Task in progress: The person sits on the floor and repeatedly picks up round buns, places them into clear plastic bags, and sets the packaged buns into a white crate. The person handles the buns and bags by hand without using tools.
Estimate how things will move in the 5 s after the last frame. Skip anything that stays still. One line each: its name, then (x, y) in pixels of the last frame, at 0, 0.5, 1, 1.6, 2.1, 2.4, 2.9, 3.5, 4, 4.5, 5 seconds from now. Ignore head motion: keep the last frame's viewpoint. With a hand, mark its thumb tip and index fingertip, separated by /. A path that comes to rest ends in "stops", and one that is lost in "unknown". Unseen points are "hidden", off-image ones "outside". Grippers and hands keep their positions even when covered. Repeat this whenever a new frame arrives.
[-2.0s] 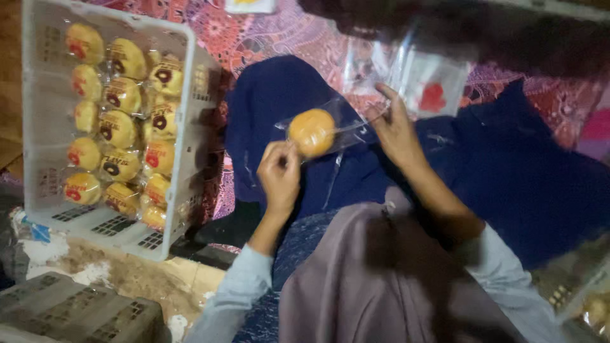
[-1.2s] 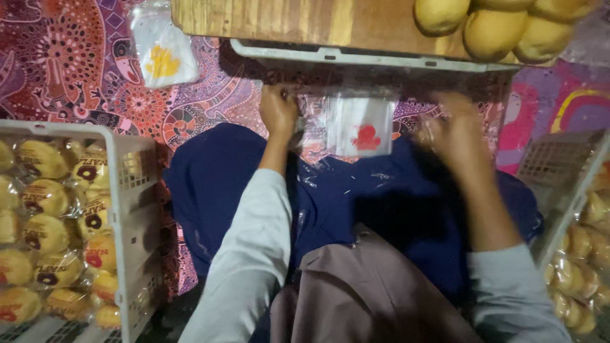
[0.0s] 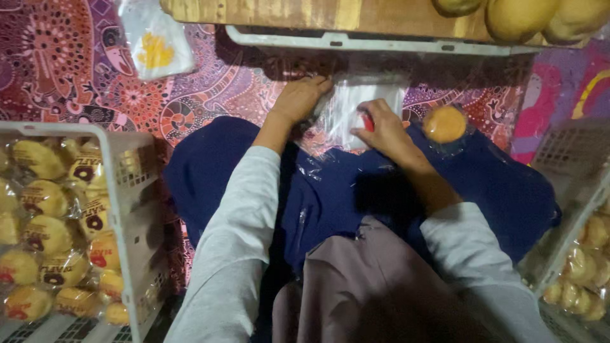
round golden bun: (457, 5) (457, 5) (457, 5) (457, 5) (457, 5) (457, 5) outside (302, 82) (222, 226) (197, 296) (208, 293)
clear bag with brown logo: (315, 110) (319, 114) (318, 114) (328, 135) (358, 127) (358, 93) (293, 75) (299, 83) (244, 209) (220, 259) (225, 258)
left hand: (314, 99)/(325, 87) (299, 98)/(301, 94) (304, 108)/(307, 103) (314, 97)/(315, 89) (323, 81)/(318, 69) (351, 116)/(329, 77) (258, 56)/(283, 51) (287, 88)/(298, 51) (252, 198)/(253, 192) (228, 204)/(229, 193) (231, 212)/(232, 202)
right hand: (354, 132)/(361, 109) (356, 107)/(359, 97) (340, 98)/(357, 72) (331, 114)/(333, 103) (380, 114)/(368, 95) (348, 114)/(356, 65) outside (311, 102)/(336, 59) (288, 181)/(283, 164) (240, 219)/(220, 211) (269, 208)/(258, 195)

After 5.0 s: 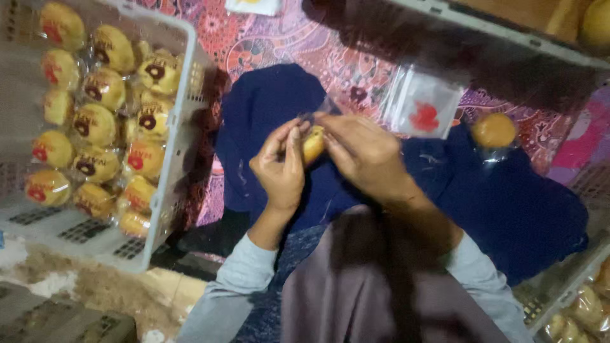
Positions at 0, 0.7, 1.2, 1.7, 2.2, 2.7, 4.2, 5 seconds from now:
round golden bun: (313, 144) (308, 136) (310, 128) (344, 128) (469, 135) stops
round golden bun: hidden hidden hidden hidden hidden hidden outside (372, 22)
clear bag with brown logo: (316, 135) (307, 128) (308, 125) (342, 127) (468, 136) (475, 138) stops
clear bag with brown logo: (357, 91) (357, 91) (357, 91) (357, 91) (366, 83) (390, 85) outside (380, 34)
left hand: (295, 130)/(297, 121) (302, 137)/(293, 122) (277, 130)/(282, 132) (325, 127)/(324, 131) (362, 60)/(358, 57) (375, 62)/(375, 53) outside (392, 106)/(389, 72)
right hand: (334, 133)/(332, 113) (331, 147)/(325, 122) (335, 116)/(332, 120) (363, 120)/(368, 107) (469, 117)/(479, 101) (411, 71)/(408, 60) (395, 36)/outside (376, 49)/(392, 0)

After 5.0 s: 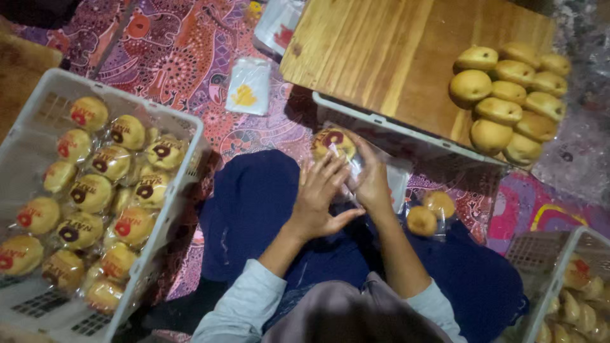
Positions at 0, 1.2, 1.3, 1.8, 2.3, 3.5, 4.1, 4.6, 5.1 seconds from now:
round bun in clear bag: (438, 204) (438, 204) (438, 204) (438, 204) (438, 204) (438, 204) (452, 209) (453, 210) (442, 222)
round golden bun: (421, 220) (421, 220) (421, 220) (421, 220) (421, 220) (421, 220) (432, 222) (433, 227) (434, 231)
round golden bun: (333, 147) (286, 230) (286, 238) (291, 225) (294, 238) (461, 301) (579, 304) stops
clear bag with brown logo: (338, 155) (289, 216) (291, 218) (292, 213) (294, 228) (458, 299) (578, 304) stops
left hand: (352, 205)/(347, 180) (271, 219)/(275, 212) (277, 219)/(279, 211) (287, 227)/(288, 218) (273, 217)/(280, 216) (438, 277)/(443, 268) (429, 234)/(440, 204) (453, 240)/(463, 214) (445, 222)/(444, 206)
right hand: (337, 164)/(345, 133) (312, 209)/(310, 196) (296, 227)/(295, 216) (323, 236)/(322, 211) (311, 213)/(304, 209) (430, 306)/(428, 280) (523, 310)/(552, 299) (499, 334)/(533, 335) (556, 299)/(582, 296)

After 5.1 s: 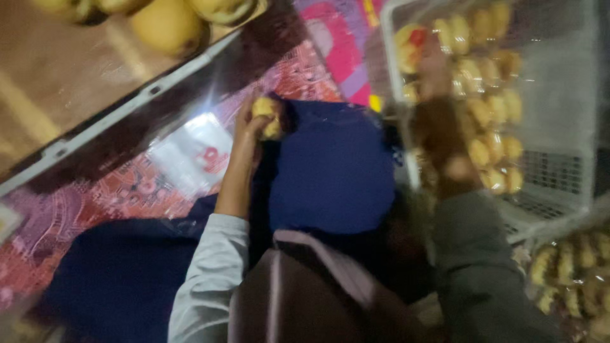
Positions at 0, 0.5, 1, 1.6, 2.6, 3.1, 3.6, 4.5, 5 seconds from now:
round bun in clear bag: (268, 114) (316, 164) (435, 146) hidden hidden hidden hidden hidden hidden
round golden bun: (167, 26) (167, 26) (167, 26) (167, 26) (167, 26) (167, 26) (167, 26) (129, 144) (116, 218)
clear bag with red logo: hidden hidden (204, 140) (215, 134) (165, 174) (178, 153) (145, 137) (129, 132) (128, 207)
left hand: (266, 115)/(260, 89) (269, 126)/(332, 137) (172, 162)/(155, 156) (207, 132)/(200, 122) (174, 179)/(169, 177) (190, 173)/(183, 175) (131, 177)/(111, 118) (89, 154)/(104, 104) (134, 242)/(112, 239)
right hand: (420, 69)/(439, 40) (324, 192)/(316, 143) (437, 153)/(453, 135) (434, 105)/(440, 95) (162, 157)/(132, 125) (191, 164)/(166, 150) (173, 167)/(130, 139) (143, 180)/(126, 132) (161, 214)/(131, 190)

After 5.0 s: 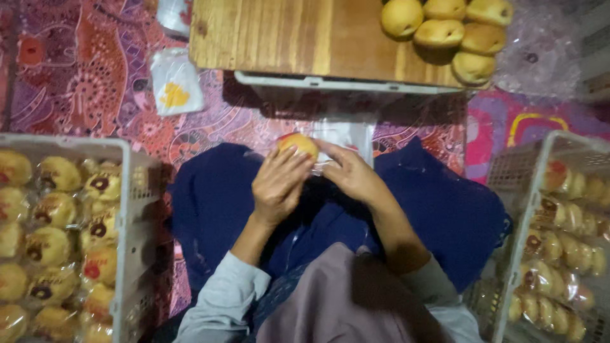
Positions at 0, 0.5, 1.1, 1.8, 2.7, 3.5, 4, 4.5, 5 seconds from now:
round golden bun: (297, 149) (231, 221) (246, 195) (245, 197) (470, 161) stops
clear bag with red logo: (299, 149) (242, 200) (251, 189) (241, 186) (470, 162) stops
clear bag with red logo: hidden (309, 169) (309, 169) (309, 169) (353, 147) (360, 143) (384, 129) (389, 138) (390, 144)
left hand: (311, 171)/(311, 158) (223, 202)/(226, 194) (243, 222)/(245, 209) (216, 203)/(222, 204) (336, 149)/(332, 137) (344, 128)/(336, 109) (374, 128)/(372, 135) (363, 156)/(356, 140) (382, 161)/(374, 133)
right hand: (318, 169)/(312, 140) (243, 214)/(237, 201) (268, 215)/(266, 178) (268, 172)/(255, 169) (449, 132)/(451, 120) (365, 136)/(366, 128) (396, 123)/(397, 109) (399, 159)/(407, 144) (391, 145)/(389, 142)

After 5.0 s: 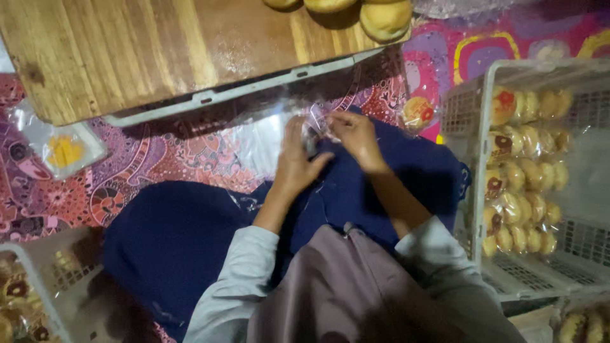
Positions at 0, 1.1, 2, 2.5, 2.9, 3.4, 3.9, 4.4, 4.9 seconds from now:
round golden bun: (330, 4) (330, 4) (261, 99) (226, 125) (184, 278) (164, 305) (169, 285) (190, 290) (190, 242)
clear bag with red logo: (321, 129) (312, 94) (251, 91) (235, 128) (177, 274) (156, 306) (155, 281) (179, 291) (183, 248)
left hand: (320, 149)/(300, 122) (319, 131)/(311, 113) (203, 79)/(211, 53) (286, 175)/(280, 158) (167, 258)/(170, 250) (166, 270)/(163, 262) (128, 277)/(128, 258) (183, 258)/(187, 253) (181, 261)/(185, 267)
right hand: (329, 123)/(327, 119) (318, 118)/(321, 83) (272, 130)/(290, 83) (250, 145)/(257, 103) (211, 244)/(214, 236) (169, 252)/(142, 246) (204, 239)/(195, 231) (194, 249)/(183, 241) (227, 218)/(234, 216)

